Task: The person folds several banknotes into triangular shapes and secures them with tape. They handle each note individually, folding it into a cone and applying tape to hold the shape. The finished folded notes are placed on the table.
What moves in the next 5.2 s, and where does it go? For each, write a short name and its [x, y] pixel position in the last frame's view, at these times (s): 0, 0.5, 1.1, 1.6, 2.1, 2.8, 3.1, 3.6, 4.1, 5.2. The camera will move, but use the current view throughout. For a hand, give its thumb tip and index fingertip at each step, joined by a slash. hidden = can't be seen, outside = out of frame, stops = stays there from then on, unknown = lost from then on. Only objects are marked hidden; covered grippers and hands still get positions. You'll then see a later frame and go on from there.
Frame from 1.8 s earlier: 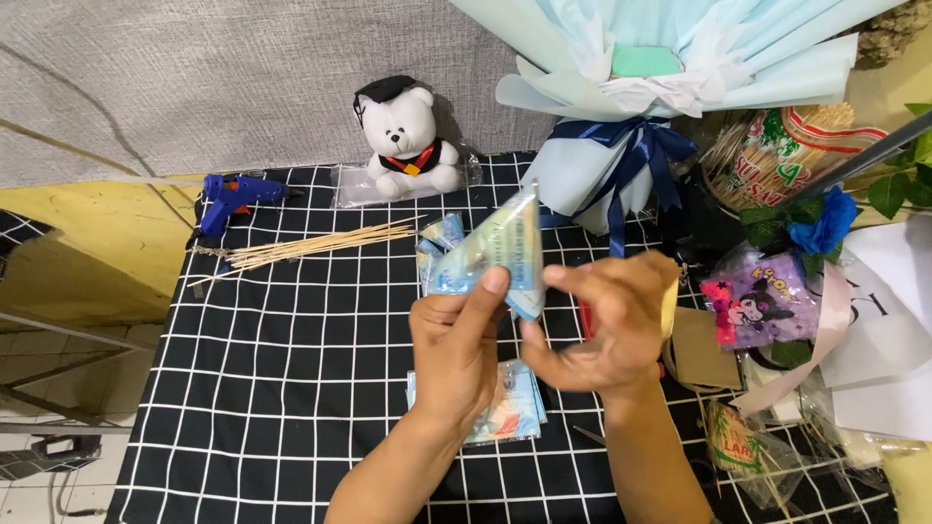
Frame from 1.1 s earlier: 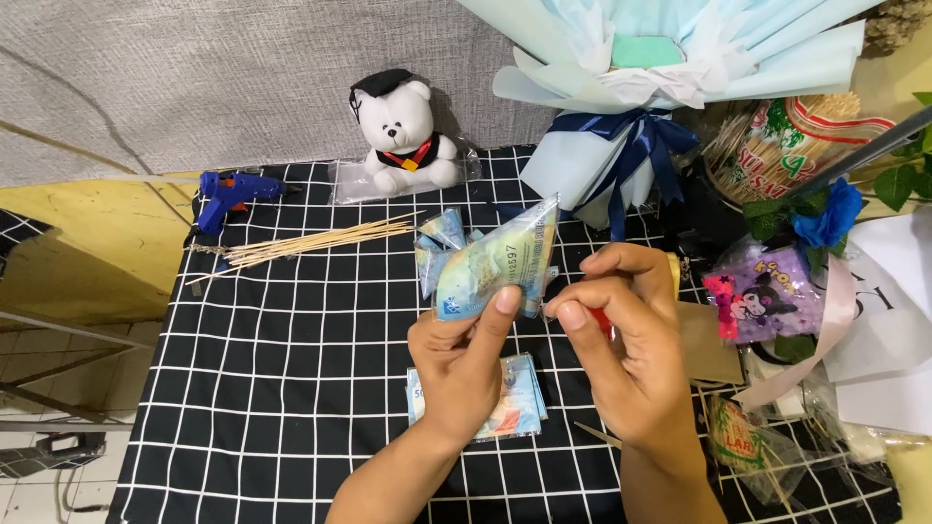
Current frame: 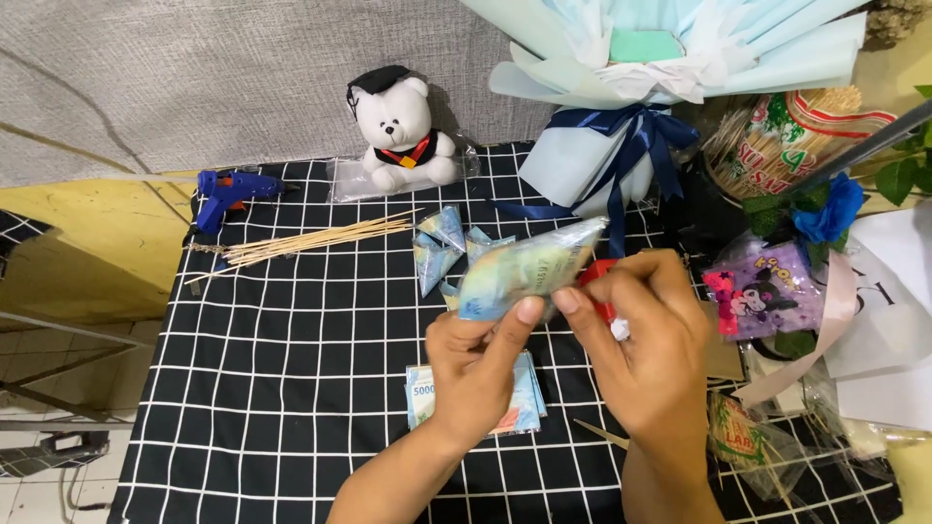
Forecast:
blue 50000 banknote in clear sleeve: [527, 271] [523, 272] [487, 252] [521, 241] [564, 267] [553, 219] [558, 231] [567, 231] [566, 227] [558, 209]
left hand: [534, 309]/[524, 353] [504, 299]/[538, 292] [470, 278]/[451, 339] [522, 284]/[541, 258] [519, 317]/[526, 268] [553, 286]/[539, 256] [532, 273]/[523, 233] [550, 293]/[543, 243] [551, 289]/[547, 254] [533, 296]/[534, 254]
right hand: [565, 292]/[587, 305] [569, 307]/[578, 333] [507, 324]/[510, 321] [554, 263]/[546, 280] [598, 251]/[606, 233] [547, 263]/[611, 176] [537, 276]/[580, 212] [547, 270]/[585, 216] [549, 268]/[587, 213] [548, 250]/[592, 191]

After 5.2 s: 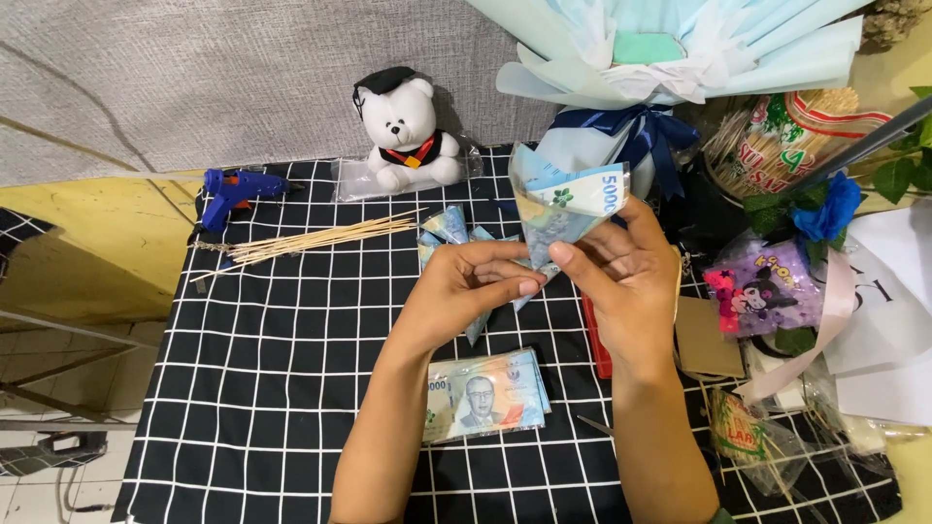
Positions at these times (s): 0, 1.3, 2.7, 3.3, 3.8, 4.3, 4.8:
blue 50000 banknote in clear sleeve: [562, 207] [425, 275] [410, 287] stops
roll of yellowish clear tape: [641, 304] [641, 304] [641, 304] [641, 304] [669, 299] [672, 296] [674, 289]
left hand: [538, 291]/[539, 250] [411, 288]/[413, 256] [439, 302]/[442, 238] [552, 290]/[564, 290] [628, 324]/[645, 307] [635, 332]/[647, 316] [669, 332]/[682, 312]
right hand: [553, 245]/[597, 188] [615, 256]/[644, 197] [526, 396]/[500, 343] [633, 379]/[630, 366] [671, 339]/[656, 346] [655, 339]/[645, 346] [645, 341]/[639, 346]

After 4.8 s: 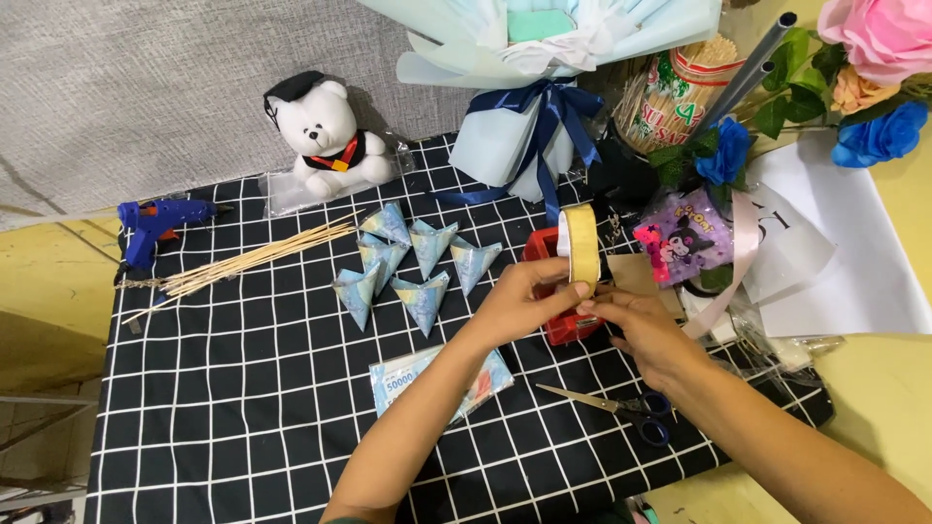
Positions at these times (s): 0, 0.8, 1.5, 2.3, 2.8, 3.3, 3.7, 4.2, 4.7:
blue 50000 banknote in clear sleeve: [438, 384] [438, 384] [438, 384] [438, 384] [438, 384] [439, 387] [407, 309] [356, 227] [407, 195]
roll of yellowish clear tape: [578, 247] [595, 263] [597, 279] [594, 282] stops
left hand: [591, 290]/[601, 270] [588, 312]/[590, 316] [585, 323]/[594, 313] [586, 313]/[584, 316] [516, 300]/[536, 290] [464, 368]/[474, 320] [400, 289]/[403, 279] [309, 233]/[288, 213] [387, 214]/[373, 169]
right hand: [576, 303]/[573, 309] [604, 333]/[605, 337] [594, 339]/[591, 345] [589, 335]/[596, 340] [579, 375]/[579, 360] [489, 367]/[497, 320] [472, 308]/[503, 243] [421, 228]/[485, 157] [461, 196]/[533, 119]

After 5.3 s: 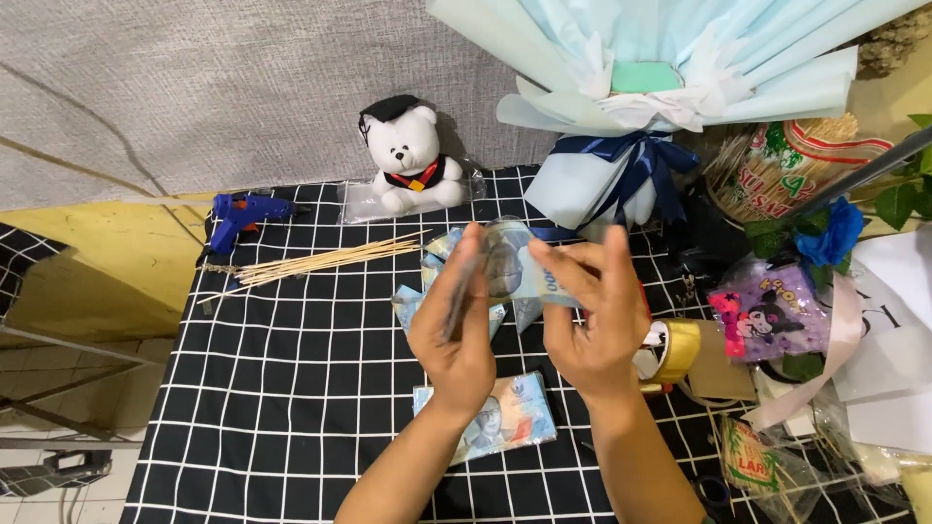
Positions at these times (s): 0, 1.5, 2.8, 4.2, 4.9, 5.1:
blue 50000 banknote in clear sleeve: [504, 265] [535, 304] [470, 324] [451, 285] [494, 294] [506, 304]
left hand: [480, 280]/[471, 240] [499, 305]/[538, 285] [461, 328]/[482, 309] [475, 295]/[488, 269] [513, 322]/[488, 375] [523, 329]/[537, 294]
right hand: [555, 267]/[617, 219] [533, 318]/[622, 284] [502, 320]/[514, 241] [604, 318]/[589, 291] [559, 317]/[555, 324] [554, 310]/[560, 316]

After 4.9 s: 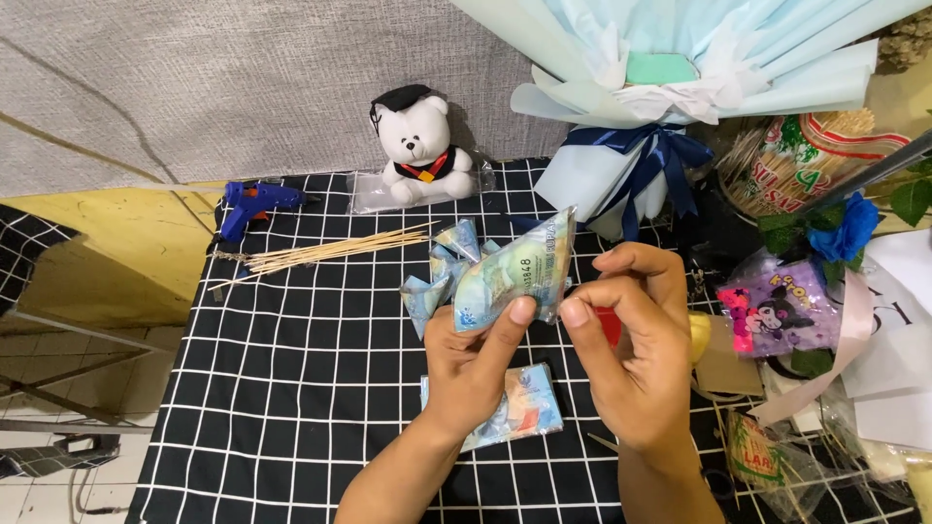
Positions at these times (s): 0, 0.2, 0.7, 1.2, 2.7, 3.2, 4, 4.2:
blue 50000 banknote in clear sleeve: [517, 272] [529, 280] [493, 270] [489, 237] [537, 248] [525, 240] [524, 222] [522, 223]
left hand: [527, 307]/[500, 360] [537, 314]/[551, 281] [473, 299]/[504, 266] [465, 273]/[470, 316] [535, 316]/[540, 260] [534, 305]/[529, 264] [512, 286]/[513, 254] [506, 286]/[507, 256]
right hand: [573, 303]/[568, 311] [568, 297]/[573, 302] [614, 284]/[631, 284] [517, 288]/[498, 283] [539, 287]/[586, 210] [535, 282]/[584, 194] [527, 268]/[581, 188] [527, 265]/[576, 189]

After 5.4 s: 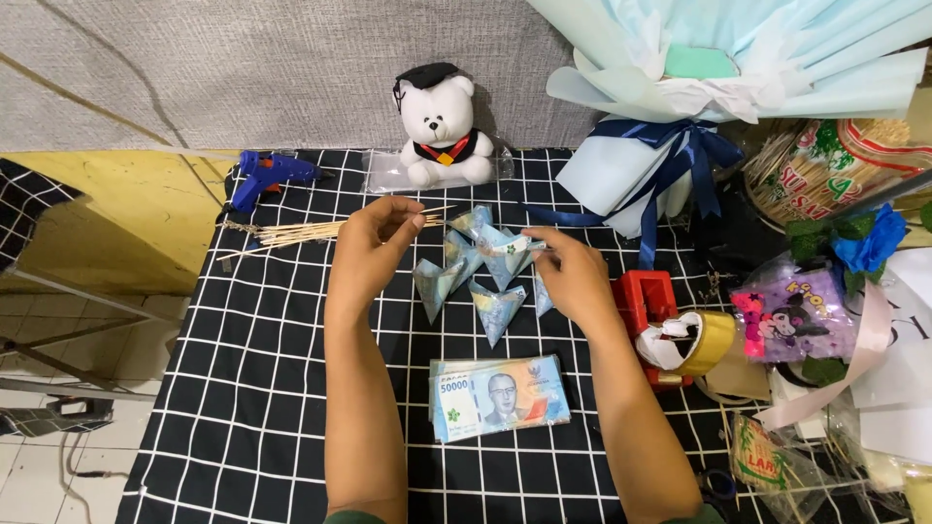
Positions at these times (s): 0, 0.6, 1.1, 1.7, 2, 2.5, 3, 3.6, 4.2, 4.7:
roll of yellowish clear tape: [698, 344] [698, 344] [698, 344] [701, 333] [696, 331] [695, 334] [710, 344] [700, 345] [735, 362] [705, 352]
left hand: [421, 220]/[423, 209] [420, 207]/[427, 203] [659, 338]/[672, 336] [688, 355]/[704, 334] [691, 357]/[707, 338] [701, 357]/[709, 336] [716, 365]/[731, 346] [669, 350]/[678, 343] [681, 319]/[698, 316] [684, 303]/[685, 306]
right hand: [540, 259]/[521, 238] [762, 326]/[776, 303] [743, 395]/[743, 379] [689, 402]/[692, 369] [682, 394]/[678, 372] [698, 381]/[679, 372] [696, 386]/[686, 390] [715, 400]/[715, 415] [703, 388]/[710, 412] [686, 394]/[690, 412]

